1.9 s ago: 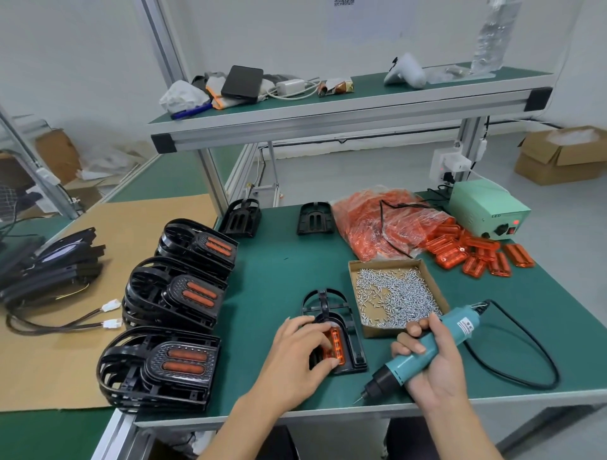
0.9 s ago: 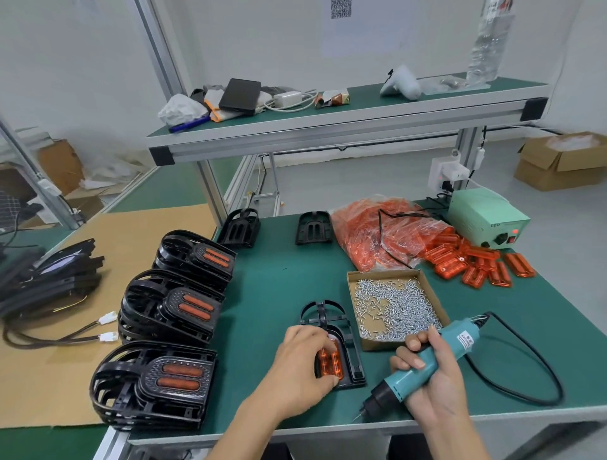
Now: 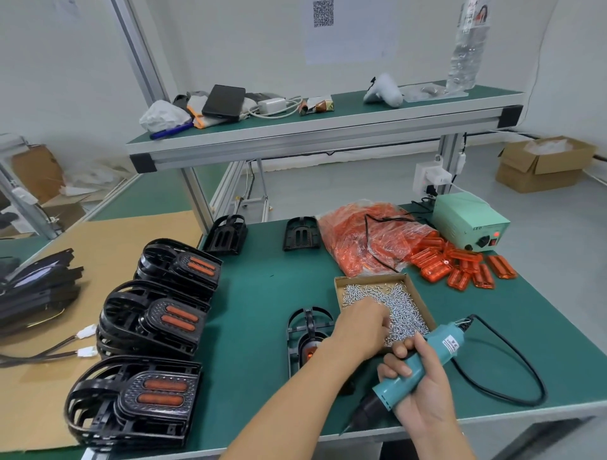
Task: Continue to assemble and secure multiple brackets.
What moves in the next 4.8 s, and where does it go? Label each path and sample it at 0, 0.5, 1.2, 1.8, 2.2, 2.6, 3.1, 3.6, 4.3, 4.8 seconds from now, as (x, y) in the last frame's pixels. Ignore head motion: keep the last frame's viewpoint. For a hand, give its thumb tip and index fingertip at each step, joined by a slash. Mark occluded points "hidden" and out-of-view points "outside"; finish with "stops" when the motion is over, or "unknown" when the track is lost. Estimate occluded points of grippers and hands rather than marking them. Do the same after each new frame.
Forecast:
teal electric screwdriver: (414, 370) (412, 371) (412, 371) (407, 321) (397, 311) (399, 314) (400, 314) (402, 316) (400, 315) (376, 281)
small silver screw: hidden hidden (374, 315) (315, 349) (312, 350) (315, 353) (317, 358) (316, 358) (320, 360) (318, 346)
left hand: (381, 325)/(382, 326) (377, 323)/(380, 326) (376, 310)/(375, 322) (312, 342)/(310, 362) (305, 344)/(309, 372) (306, 345)/(307, 377) (311, 349)/(307, 381) (308, 347)/(305, 378) (315, 350)/(309, 381) (313, 350)/(318, 348)
right hand: (412, 334)/(410, 345) (411, 334)/(408, 345) (412, 333)/(408, 346) (428, 281)/(421, 293) (406, 271)/(399, 284) (407, 274)/(402, 286) (405, 275)/(400, 289) (408, 277)/(403, 291) (404, 276)/(400, 290) (355, 251)/(362, 264)

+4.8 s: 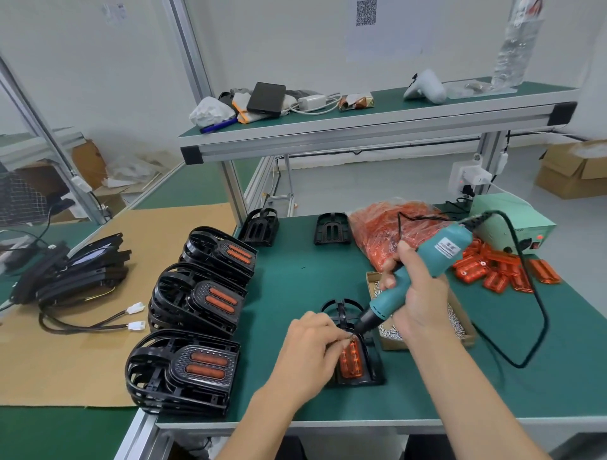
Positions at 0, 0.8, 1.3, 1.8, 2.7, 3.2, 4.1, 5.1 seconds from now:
teal electric screwdriver: (415, 273) (359, 267) (342, 270) (343, 272) (366, 268) (450, 337) (445, 352) (445, 352)
left hand: (347, 338)/(352, 336) (349, 332)/(349, 335) (348, 335)/(346, 334) (349, 362)/(347, 357) (349, 365)/(347, 358) (365, 385)/(347, 356) (381, 323)/(384, 325) (413, 308)/(417, 312)
right hand: (396, 243)/(401, 256) (334, 255)/(339, 272) (313, 264)/(322, 282) (313, 266)/(324, 286) (337, 259)/(342, 270) (463, 301)/(458, 314) (449, 317)/(448, 329) (446, 317)/(442, 327)

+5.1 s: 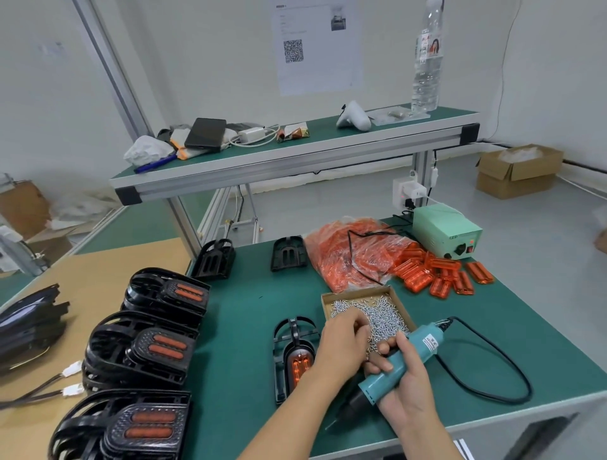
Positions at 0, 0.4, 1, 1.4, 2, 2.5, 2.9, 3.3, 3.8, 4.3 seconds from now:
teal electric screwdriver: (396, 367) (396, 368) (405, 343) (397, 343) (380, 331) (382, 335) (368, 311) (327, 310) (290, 318) (287, 324)
small silver screw: hidden (346, 355) (328, 381) (320, 388) (308, 381) (310, 385) (309, 376) hidden hidden hidden
left hand: (365, 326)/(369, 329) (346, 354)/(346, 363) (321, 380)/(324, 392) (313, 382)/(320, 398) (298, 375)/(305, 391) (300, 374)/(313, 398) (306, 382)/(309, 382) (309, 385)/(308, 382) (308, 392)/(303, 388) (307, 395)/(303, 389)
right hand: (393, 331)/(391, 342) (396, 331)/(395, 343) (411, 306)/(406, 321) (399, 307)/(397, 321) (379, 295)/(377, 309) (381, 299)/(379, 315) (351, 285)/(356, 294) (298, 293)/(304, 309) (258, 317)/(270, 335) (255, 324)/(272, 345)

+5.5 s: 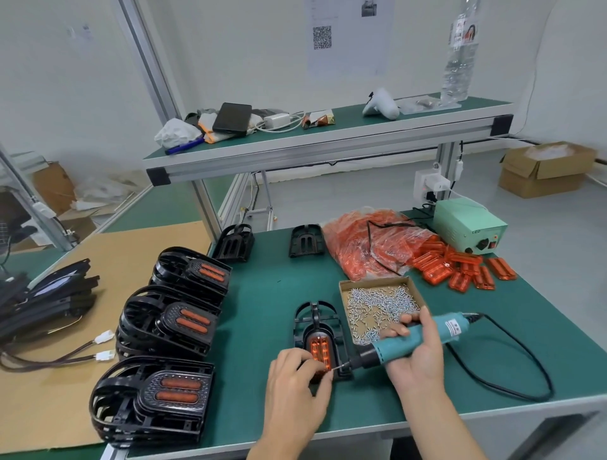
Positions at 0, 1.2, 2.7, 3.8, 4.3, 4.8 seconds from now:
teal electric screwdriver: (412, 340) (416, 356) (413, 357) (388, 309) stops
black plastic bracket: (321, 340) (273, 318) (256, 302) (251, 307) stops
orange reflector: (321, 354) (273, 325) (260, 311) hidden hidden hidden
black plastic bracket: (306, 240) (306, 240) (306, 240) (309, 236) (311, 248) (295, 286)
left hand: (332, 374)/(325, 371) (247, 342)/(253, 342) (270, 308)/(263, 295) (325, 257)/(312, 243) (320, 263)/(297, 256) (278, 292)/(301, 294)
right hand: (418, 306)/(414, 319) (424, 320)/(419, 332) (417, 322)/(415, 333) (392, 282)/(388, 291) (390, 282)/(386, 291) (389, 280)/(388, 289)

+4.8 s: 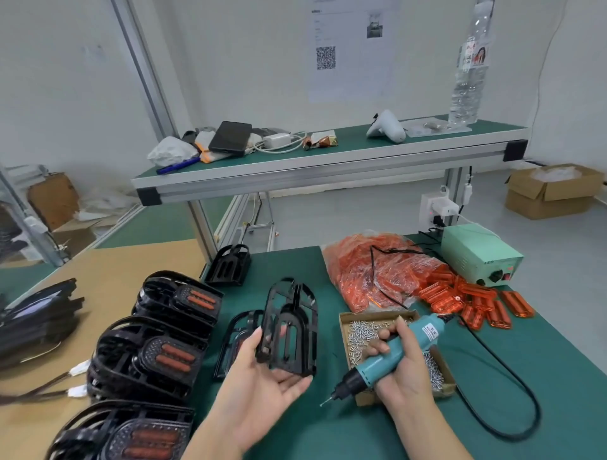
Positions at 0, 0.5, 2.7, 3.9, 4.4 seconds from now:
black plastic bracket: (288, 327) (299, 396) (307, 400) stops
left hand: (270, 331)/(296, 331) (278, 398)/(304, 408) unknown
right hand: (394, 318)/(393, 329) (408, 320)/(402, 333) unknown

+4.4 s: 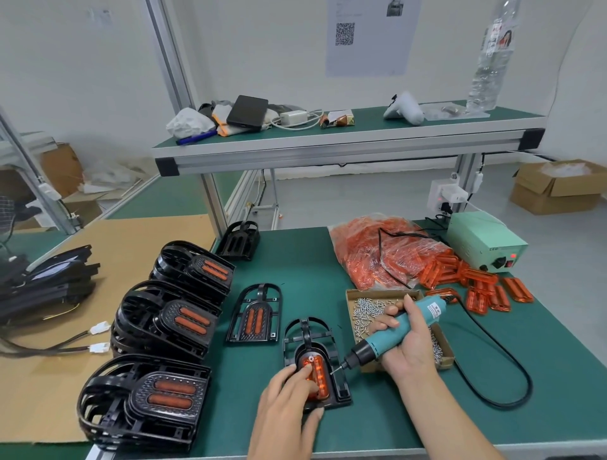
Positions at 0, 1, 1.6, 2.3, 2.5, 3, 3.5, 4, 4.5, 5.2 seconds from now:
orange reflector: (316, 377) (315, 373) (316, 371) (314, 366) (308, 360) (312, 362) (315, 362) (317, 372) stops
left hand: (328, 411)/(324, 391) (324, 388)/(321, 351) (325, 385)/(321, 351) (326, 377)/(318, 339) (329, 365)/(304, 345) (312, 375)/(302, 358) (325, 385)/(318, 371) (328, 390)/(323, 357) (321, 383)/(322, 358) (324, 385)/(320, 358)

